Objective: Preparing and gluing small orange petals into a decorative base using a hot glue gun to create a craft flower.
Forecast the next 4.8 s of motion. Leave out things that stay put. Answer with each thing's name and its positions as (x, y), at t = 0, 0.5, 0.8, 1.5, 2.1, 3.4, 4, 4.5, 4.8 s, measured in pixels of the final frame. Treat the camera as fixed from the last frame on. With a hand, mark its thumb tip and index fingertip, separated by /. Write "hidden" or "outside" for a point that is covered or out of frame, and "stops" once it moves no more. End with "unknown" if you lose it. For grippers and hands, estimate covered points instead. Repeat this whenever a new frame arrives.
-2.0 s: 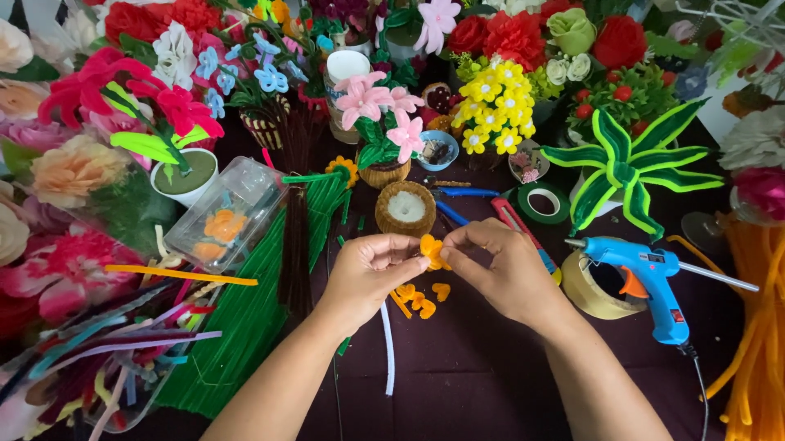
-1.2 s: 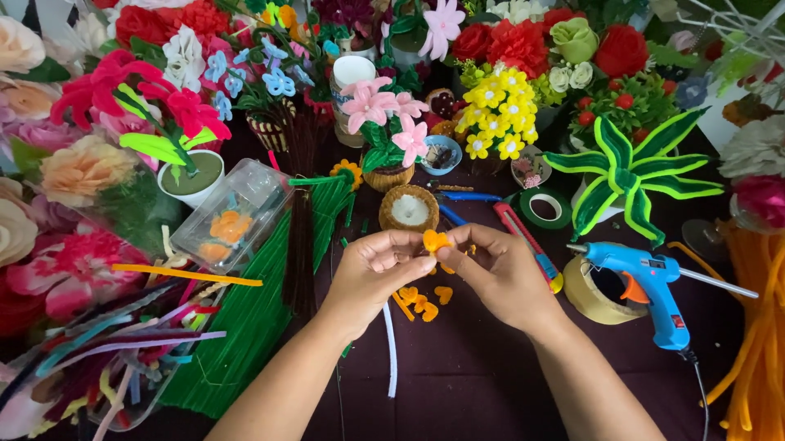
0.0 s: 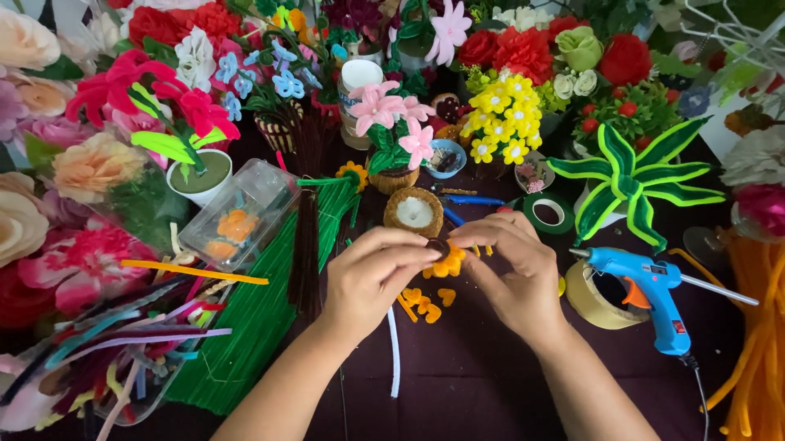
orange pipe-cleaner flower with brown center: (444, 258) (448, 261) (449, 264) (442, 274) (433, 246) (423, 233) (448, 275) (436, 239) (428, 241)
left hand: (429, 256)/(435, 250) (429, 264)/(441, 265) (430, 265)/(443, 266) (433, 261)/(441, 262) (443, 264)/(437, 246) (427, 248)/(430, 237) (426, 278)/(442, 281) (440, 257)/(435, 241) (442, 255)/(431, 221)
right hand: (453, 253)/(451, 241) (458, 250)/(453, 236) (457, 251)/(453, 243) (455, 257)/(451, 264) (445, 255)/(445, 237) (469, 231)/(452, 224) (454, 246)/(458, 242) (449, 251)/(464, 220) (438, 253)/(459, 219)

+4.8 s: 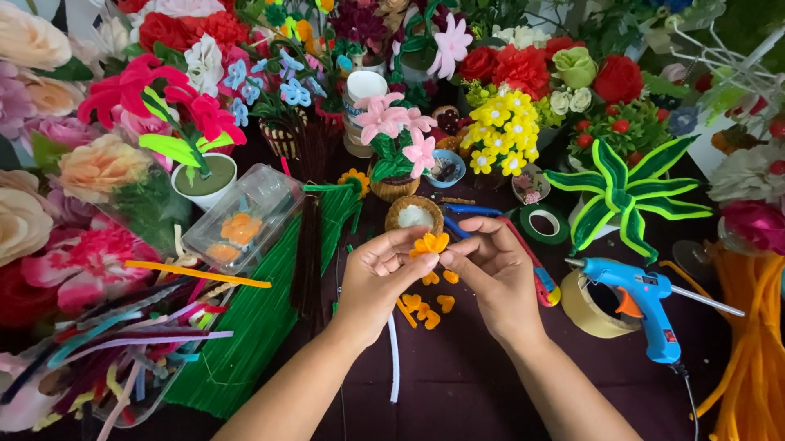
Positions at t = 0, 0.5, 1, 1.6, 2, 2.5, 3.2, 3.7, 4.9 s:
orange pipe-cleaner flower with brown center: (429, 246) (411, 227) (410, 229) (408, 223) stops
blue hot glue gun: (637, 289) (637, 289) (637, 287) (624, 303) (503, 301) (488, 297) stops
left hand: (444, 260)/(432, 227) (415, 247)/(407, 213) (419, 252)/(403, 212) (410, 242)/(391, 199) stops
right hand: (439, 258)/(459, 226) (678, 292)/(679, 289) (648, 312)/(644, 337) (599, 348)/(590, 336) (489, 334)/(497, 310) (475, 320)/(485, 277) (477, 321)/(488, 280) (478, 319)/(488, 285) (479, 325)/(493, 274)

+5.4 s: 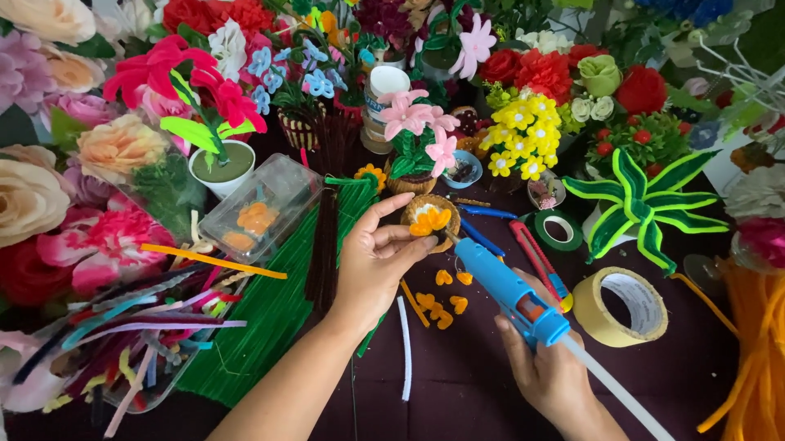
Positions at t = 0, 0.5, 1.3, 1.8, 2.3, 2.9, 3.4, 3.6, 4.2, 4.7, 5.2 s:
orange pipe-cleaner flower with brown center: (429, 223) (429, 222) (428, 220) (422, 217) (422, 216) (424, 217) (419, 215) (419, 215) (420, 216) (436, 228) (446, 237)
blue hot glue gun: (520, 300) (516, 303) (640, 295) (666, 305) (657, 299) stops
small orange heart-shaped petal: (465, 278) (465, 278) (465, 278) (465, 278) (465, 278) (470, 274) (452, 272) (447, 272) (457, 252) (476, 243) (468, 248)
left hand: (431, 243)/(413, 194) (432, 241)/(412, 194) (434, 244)/(417, 200) (428, 237)/(409, 195) (432, 239)/(408, 193) (434, 238)/(413, 194) (428, 235)/(406, 198) (427, 234)/(405, 198) (429, 235)/(408, 198) (444, 249)/(423, 206) (453, 257)/(434, 211)
right hand: (499, 323)/(517, 283) (498, 326)/(513, 282) (654, 327)/(617, 311) (662, 315)/(685, 363) (579, 299)/(558, 281) (469, 283)/(469, 279) (454, 277)/(445, 263) (448, 275)/(442, 263) (459, 253)/(457, 246) (480, 242)/(479, 233) (472, 248)/(478, 234)

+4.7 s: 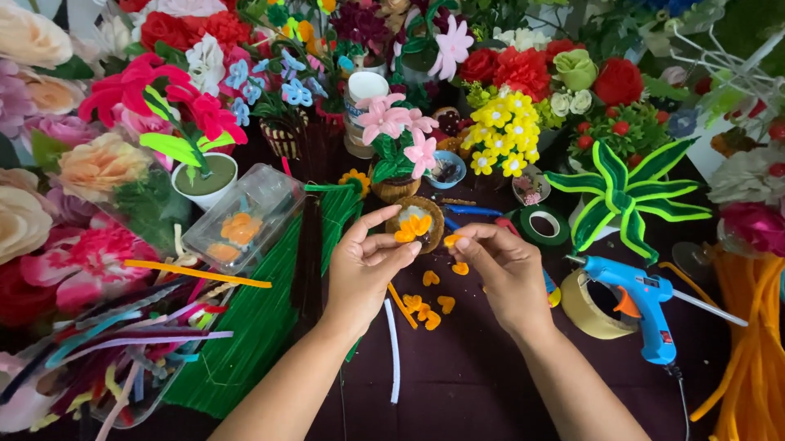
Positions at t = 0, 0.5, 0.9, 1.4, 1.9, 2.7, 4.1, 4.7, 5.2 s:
orange pipe-cleaner flower with brown center: (413, 229) (423, 237) (424, 239) (426, 244) (428, 246) (428, 245) (446, 286) (450, 283) (444, 280)
left hand: (421, 249)/(401, 208) (431, 257)/(411, 212) (431, 259)/(411, 212) (431, 265)/(414, 215) (430, 268)/(415, 213) (432, 266)/(411, 209) (440, 297)/(438, 323) (446, 303)/(444, 314) (432, 285)/(423, 262)
right hand: (457, 240)/(456, 232) (450, 247)/(456, 233) (447, 250)/(454, 234) (444, 252)/(451, 232) (444, 253)/(452, 232) (440, 253)/(443, 240) (477, 242)/(476, 238) (461, 279)/(452, 251) (463, 275)/(462, 259)

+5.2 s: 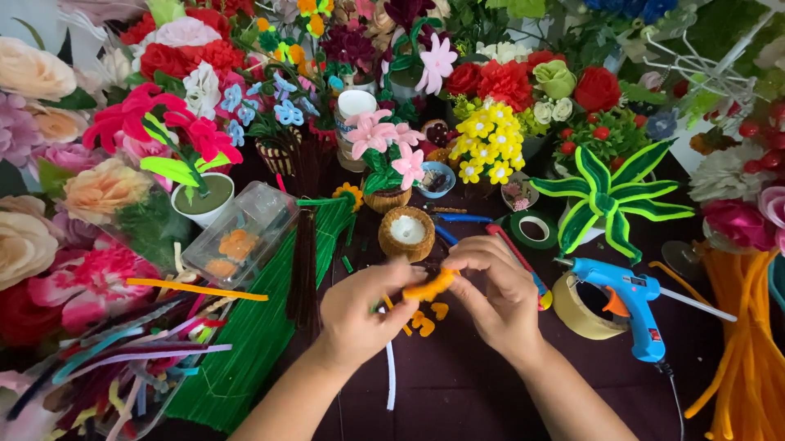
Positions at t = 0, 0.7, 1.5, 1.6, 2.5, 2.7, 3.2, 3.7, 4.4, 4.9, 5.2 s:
orange pipe-cleaner flower with brown center: (429, 287) (420, 258) (421, 263) (421, 263) (419, 264) (419, 265) (435, 286) (429, 285) (416, 265) (415, 264) (411, 256)
left hand: (419, 292)/(408, 270) (435, 277)/(428, 251) (427, 273)/(429, 262) (428, 275)/(430, 263) (427, 275)/(429, 262) (424, 274)/(424, 262) (410, 269)/(428, 259) (418, 285)/(414, 271) (425, 283)/(393, 222) (421, 279)/(392, 217) (415, 269)/(385, 218)
right hand: (447, 281)/(445, 266) (441, 262)/(439, 253) (441, 261)/(438, 259) (441, 260)/(439, 258) (434, 267)/(434, 263) (434, 267)/(432, 262) (451, 278)/(446, 279) (444, 278)/(441, 277) (434, 273)/(442, 241) (430, 274)/(439, 242) (470, 268)/(475, 257)

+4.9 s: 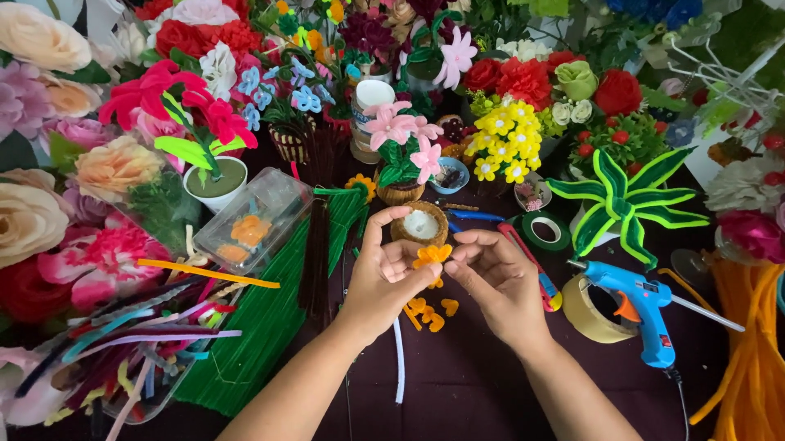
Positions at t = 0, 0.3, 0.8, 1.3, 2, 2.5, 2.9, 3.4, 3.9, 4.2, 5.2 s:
orange pipe-cleaner flower with brown center: (432, 257) (428, 249) (423, 239) (418, 236) (404, 228) stops
blue hot glue gun: (638, 293) (638, 293) (638, 293) (651, 306) (514, 286) (493, 296) stops
left hand: (439, 273)/(411, 209) (433, 263)/(403, 210) (422, 252)/(394, 207) (417, 245)/(386, 202) (404, 240)/(364, 191) stops
right hand: (446, 269)/(456, 237) (488, 265)/(493, 254) (656, 329)/(667, 349) (654, 338)/(639, 350) (507, 323)/(520, 289) (486, 319)/(500, 287) (488, 318)/(499, 284) (488, 319)/(496, 283) (492, 321)/(508, 283) (487, 321)/(502, 293) (491, 321)/(503, 286)

